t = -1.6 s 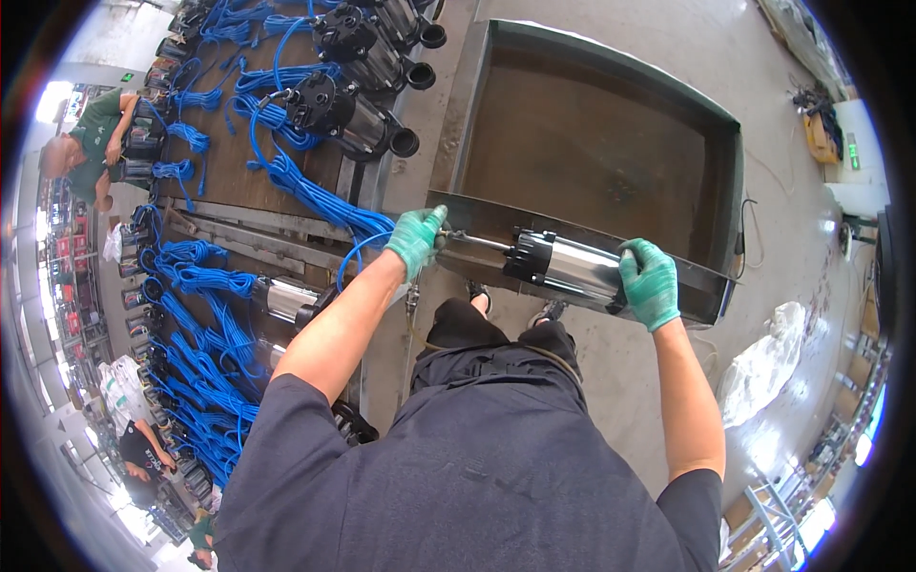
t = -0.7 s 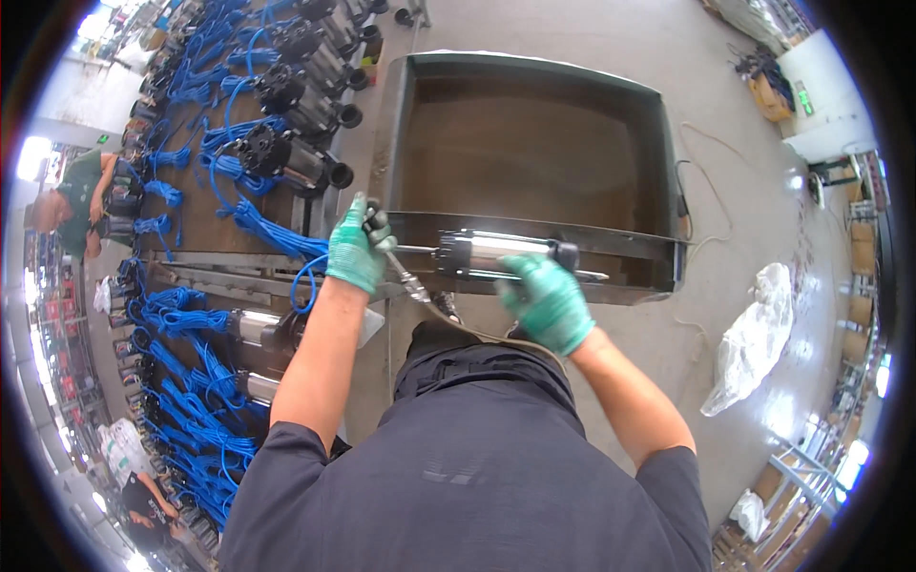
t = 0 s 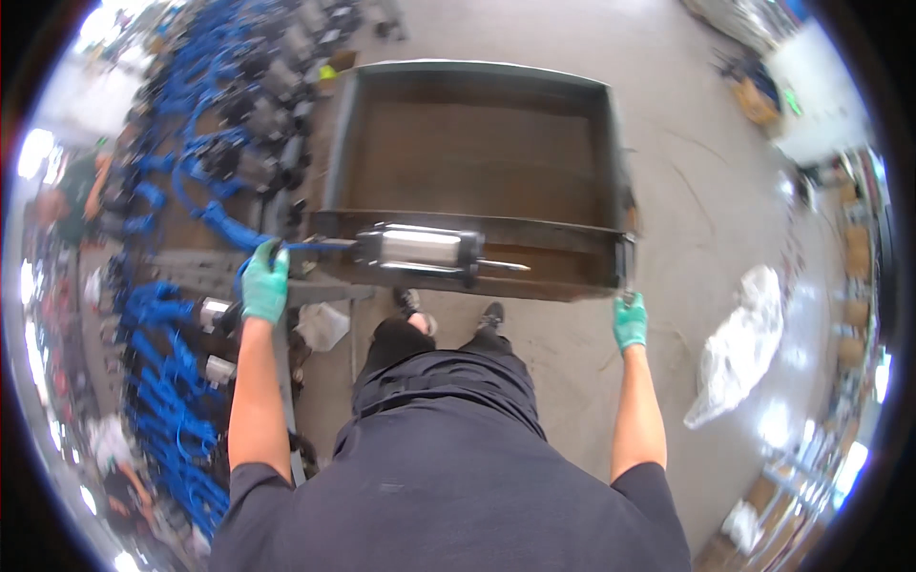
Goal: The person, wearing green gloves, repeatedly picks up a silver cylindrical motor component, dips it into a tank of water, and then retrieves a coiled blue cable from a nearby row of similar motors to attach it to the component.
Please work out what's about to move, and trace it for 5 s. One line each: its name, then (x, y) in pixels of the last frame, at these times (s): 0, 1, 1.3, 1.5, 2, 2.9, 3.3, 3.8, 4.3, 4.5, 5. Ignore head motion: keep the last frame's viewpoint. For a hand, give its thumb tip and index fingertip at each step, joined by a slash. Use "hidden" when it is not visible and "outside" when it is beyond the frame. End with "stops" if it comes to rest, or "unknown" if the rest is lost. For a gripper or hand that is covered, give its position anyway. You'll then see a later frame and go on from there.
silver cylindrical pump motor with black ends: (421, 249) (448, 234) (470, 167) (472, 170) (459, 173) stops
coiled blue power cable: (240, 235) (234, 237) (227, 226) (245, 222) (255, 221) (265, 221) stops
left hand: (283, 250)/(278, 239) (252, 248)/(252, 251) (331, 213)/(331, 213) (369, 191)/(364, 192) (367, 186)/(361, 202) (358, 188)/(352, 203) (354, 188)/(345, 204) stops
right hand: (620, 296)/(626, 295) (523, 216)/(515, 213) (529, 159)/(532, 152) (513, 158)/(518, 151) (495, 165)/(497, 148) (587, 196)/(593, 202) stops

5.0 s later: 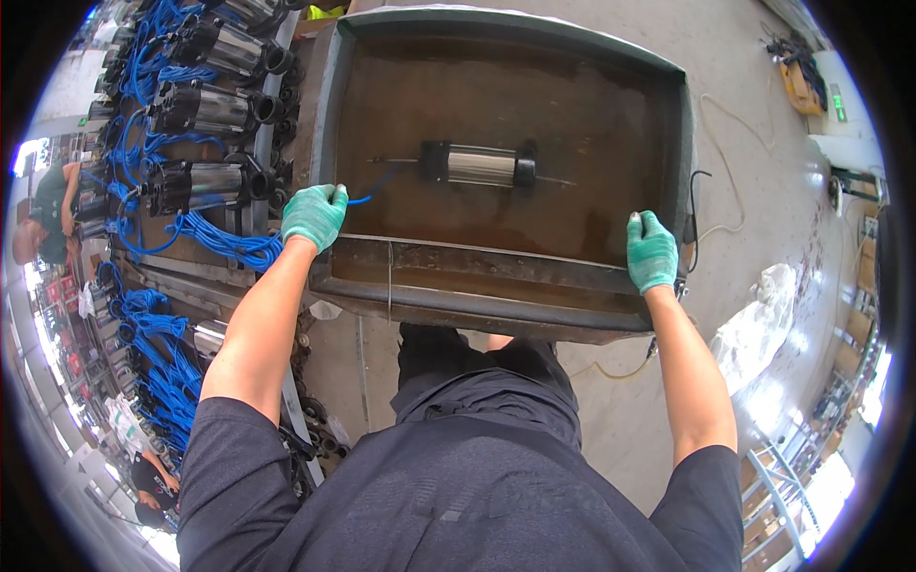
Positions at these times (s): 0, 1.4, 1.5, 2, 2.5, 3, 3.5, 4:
silver cylindrical pump motor with black ends: (481, 164) (481, 164) (481, 164) (473, 164) (474, 165) (474, 173) (471, 180) (472, 180)
left hand: (343, 185)/(334, 199) (367, 179)/(367, 168) (399, 168)/(402, 158) (506, 173)/(502, 167) (523, 171)/(509, 164) (474, 183)/(463, 173) (465, 189)/(453, 179) (465, 190)/(453, 180)

